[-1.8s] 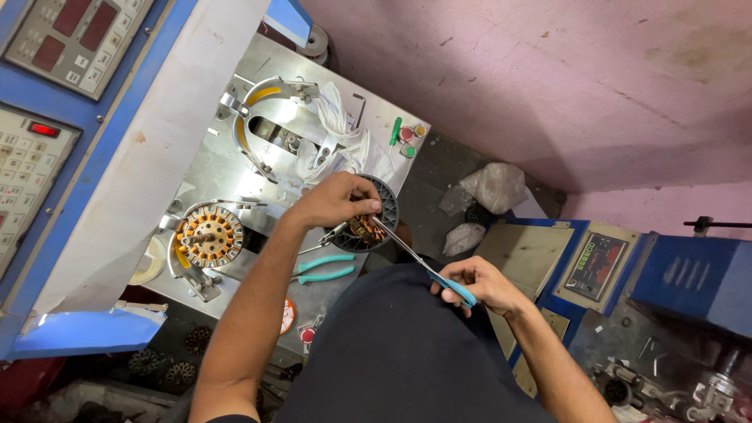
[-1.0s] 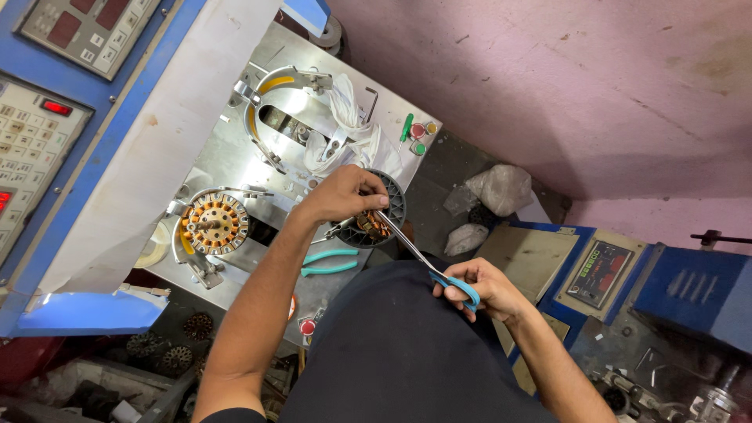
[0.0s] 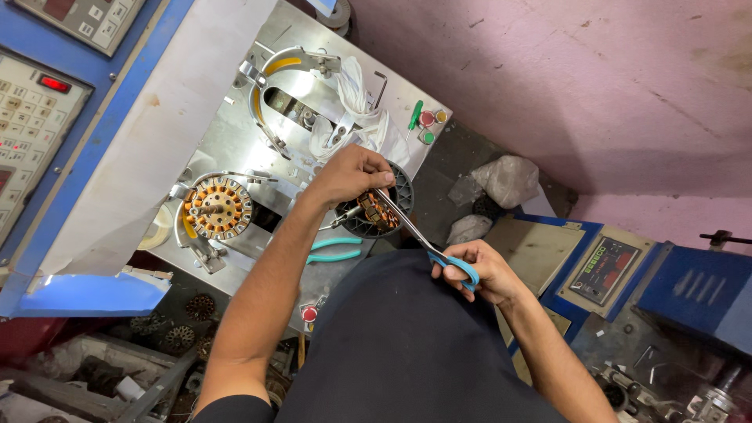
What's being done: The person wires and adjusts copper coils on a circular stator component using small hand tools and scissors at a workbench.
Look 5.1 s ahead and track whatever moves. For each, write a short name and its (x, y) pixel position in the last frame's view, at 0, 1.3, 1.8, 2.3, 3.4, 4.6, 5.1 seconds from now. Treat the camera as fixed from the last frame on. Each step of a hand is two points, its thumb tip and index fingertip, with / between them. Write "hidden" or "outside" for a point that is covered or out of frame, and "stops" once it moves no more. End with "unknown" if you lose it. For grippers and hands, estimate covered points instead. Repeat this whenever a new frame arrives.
blue-handled scissors: (428, 244) (457, 218) (430, 159) (406, 106) (403, 154) stops
copper-wound stator with shaft: (377, 210) (374, 184) (374, 184) (374, 184) (366, 231) (359, 246) (371, 256)
left hand: (391, 179)/(390, 182) (357, 99)/(356, 96) unknown
right hand: (446, 270)/(438, 273) (459, 251)/(461, 243) (429, 119)/(435, 108) (420, 114)/(408, 101) (387, 259)/(382, 208) (395, 262)/(374, 220) (406, 257)/(378, 227)

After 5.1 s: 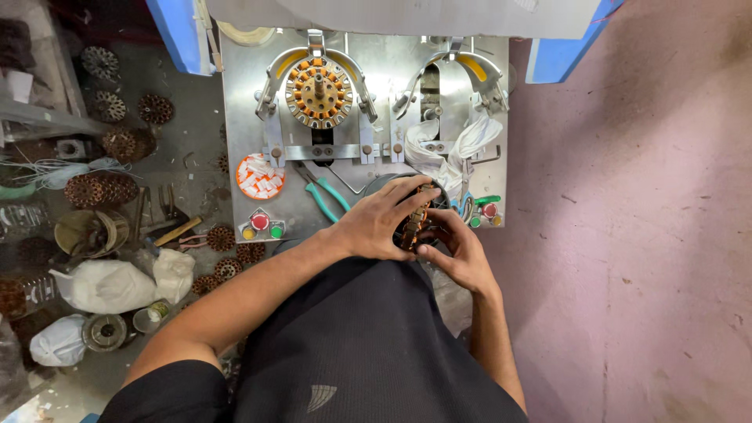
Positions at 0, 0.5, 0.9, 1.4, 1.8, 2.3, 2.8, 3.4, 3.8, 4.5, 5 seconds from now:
copper-wound stator with shaft: (415, 220) (416, 217) (403, 216) (400, 201) (400, 199) (395, 192) (407, 192) (407, 195) (410, 199) stops
green-handled screwdriver: (486, 200) (486, 200) (490, 200) (519, 199) (561, 208) (527, 221) (475, 240) (453, 216) (465, 245) (482, 210) (476, 190)
left hand: (415, 256)/(435, 189) (411, 268)/(429, 178) (407, 260)/(406, 179) (400, 245)/(401, 166) (403, 243)/(397, 151) (384, 202)/(392, 151) (400, 202)/(420, 180) (402, 201)/(418, 181) (405, 208)/(421, 185) stops
right hand: (418, 249)/(423, 212) (493, 196)/(501, 194) (483, 196)/(499, 194) (524, 196)/(530, 194) (572, 214)/(571, 217) (493, 216)/(546, 206) (445, 220)/(500, 228) (429, 206)/(454, 216) (434, 217)/(463, 245) (447, 198)/(488, 201) (440, 190)/(472, 177)

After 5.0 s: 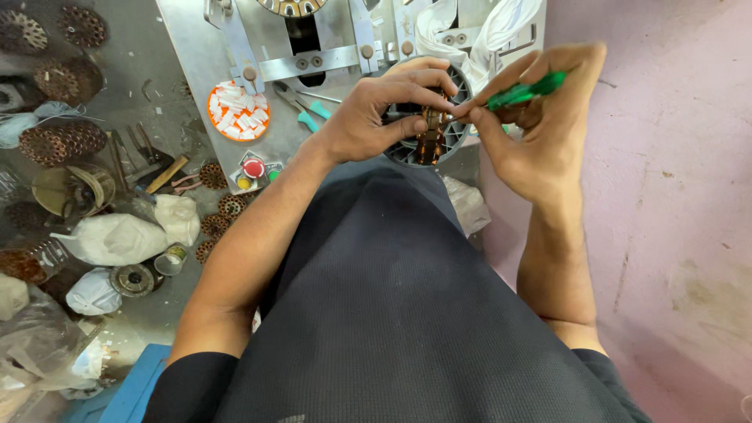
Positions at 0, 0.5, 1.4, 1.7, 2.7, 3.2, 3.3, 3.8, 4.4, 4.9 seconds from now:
copper-wound stator with shaft: (431, 127) (433, 102) (433, 102) (433, 102) (433, 102) (433, 102) (433, 102) (433, 102) (436, 113) (433, 118)
partly wound stator with orange coils and white slots: (291, 5) (291, 5) (291, 5) (291, 5) (291, 5) outside outside outside outside outside
green-handled screwdriver: (510, 98) (604, 146) (551, 142) (498, 150) (438, 151) (500, 146) (503, 150) (489, 155) (478, 158) (463, 146)
small white insulation paper piece: hidden hidden hidden (237, 111) (407, 143) (459, 112) (463, 116) (452, 120) (449, 121) (443, 120)
left hand: (430, 132)/(449, 108) (293, 112)/(286, 97) (242, 108)/(239, 108) (243, 103)/(241, 93) (397, 145)/(395, 134) outside outside outside (425, 121)/(461, 88) (431, 125)/(455, 98)
right hand: (480, 107)/(534, 84) (561, 121)/(638, 140) (539, 121)/(572, 104) (487, 126)/(480, 107) (411, 143)/(416, 134) (464, 120)/(476, 111) (466, 123)/(480, 113) (453, 128)/(465, 122) (449, 127)/(458, 123) (447, 128)/(448, 119)

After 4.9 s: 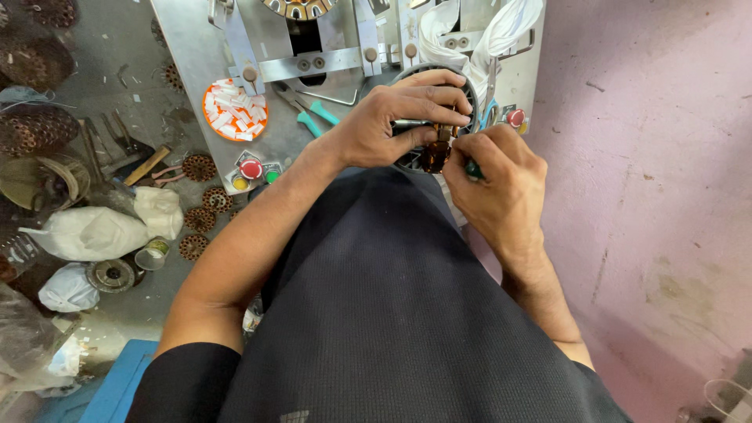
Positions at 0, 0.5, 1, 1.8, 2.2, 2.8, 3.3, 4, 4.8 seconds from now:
copper-wound stator with shaft: (442, 137) (441, 144) (445, 140) (454, 125) (450, 129) (453, 131) (458, 133) (463, 120) (463, 120)
green-handled screwdriver: (472, 168) (507, 144) (508, 141) (515, 186) (496, 174) (533, 116) (538, 95) (588, 134) (562, 156)
left hand: (439, 144)/(466, 120) (434, 167)/(466, 126) (435, 164)/(471, 107) (437, 138)/(473, 101) (436, 140)/(459, 112) (442, 130)/(463, 109) (445, 129)/(465, 108) (264, 108)/(258, 94) (276, 104)/(271, 96)
right hand: (456, 148)/(458, 141) (459, 155)/(466, 140) (467, 143)/(488, 113) (484, 162)/(556, 188) (474, 153)/(521, 179) (495, 112)/(567, 92) (492, 101)/(567, 57) (567, 122)/(653, 111) (571, 121)/(591, 93)

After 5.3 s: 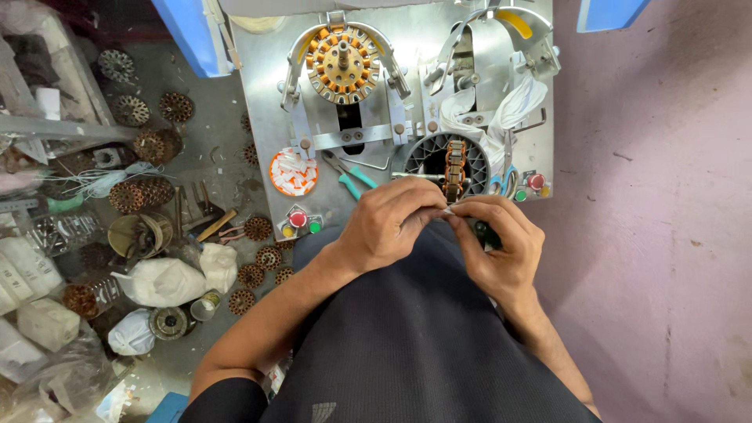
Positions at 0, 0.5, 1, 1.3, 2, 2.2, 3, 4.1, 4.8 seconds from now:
copper-wound stator with shaft: (455, 170) (455, 170) (454, 176) (449, 178) (446, 183) (446, 183) (442, 186) (449, 171) (444, 166)
green-handled screwdriver: (486, 234) (493, 228) (490, 217) (478, 214) (498, 185) (502, 185) (496, 182) (525, 207) (500, 219)
small white insulation paper piece: (447, 211) (464, 201) (466, 187) (458, 186) (460, 191) (460, 193) (454, 198) hidden hidden
left hand: (438, 212)/(440, 199) (447, 200)/(446, 179) (447, 191)/(467, 160) (446, 196)/(463, 169) (447, 188)/(465, 168) (446, 204)/(465, 168) (444, 210)/(466, 171) (451, 215)/(468, 139) (415, 145)/(409, 118)
right hand: (452, 215)/(461, 207) (469, 207)/(477, 196) (468, 192)/(477, 187) (460, 191)/(466, 191) (465, 197)/(469, 187) (467, 196)/(471, 185) (461, 196)/(470, 188) (494, 198)/(563, 201) (479, 199)/(526, 218)

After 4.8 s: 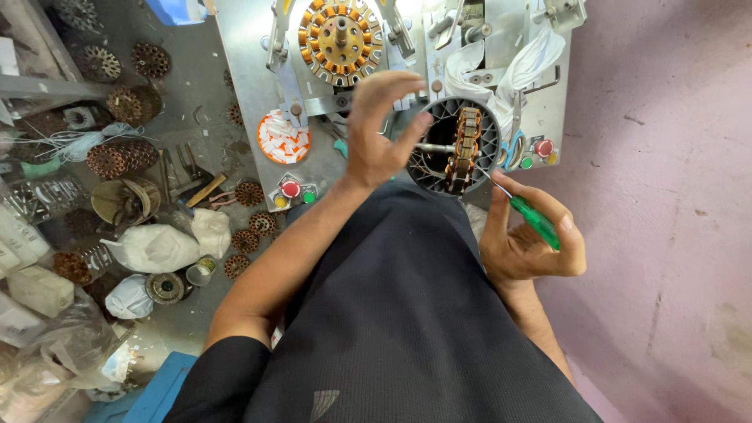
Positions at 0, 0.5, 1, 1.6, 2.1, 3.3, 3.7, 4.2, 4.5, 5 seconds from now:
copper-wound stator with shaft: (464, 149) (464, 149) (464, 149) (464, 149) (466, 162) (471, 168) (471, 164) (472, 151) stops
partly wound stator with orange coils and white slots: (341, 42) (333, 24) (326, 13) (335, 30) stops
green-handled screwdriver: (523, 209) (526, 204) (531, 203) (510, 211) (531, 208) (546, 138) (543, 176) (588, 170) (597, 170) (474, 206)
left hand: (424, 117)/(418, 85) (368, 60)/(292, 20) (365, 47)/(280, 15) (409, 104)/(385, 61) (461, 171)/(483, 145) (463, 168)/(484, 147) (449, 162)/(455, 129) (297, 140)/(289, 128) (286, 133)/(281, 123) (385, 182)/(373, 166)
right hand: (497, 183)/(557, 213) (497, 182)/(572, 200) (500, 181)/(579, 200) (486, 189)/(546, 220) (502, 188)/(551, 222) (512, 146)/(573, 119) (520, 170)/(580, 164) (558, 159)/(630, 150) (563, 161)/(639, 152) (434, 202)/(440, 180)

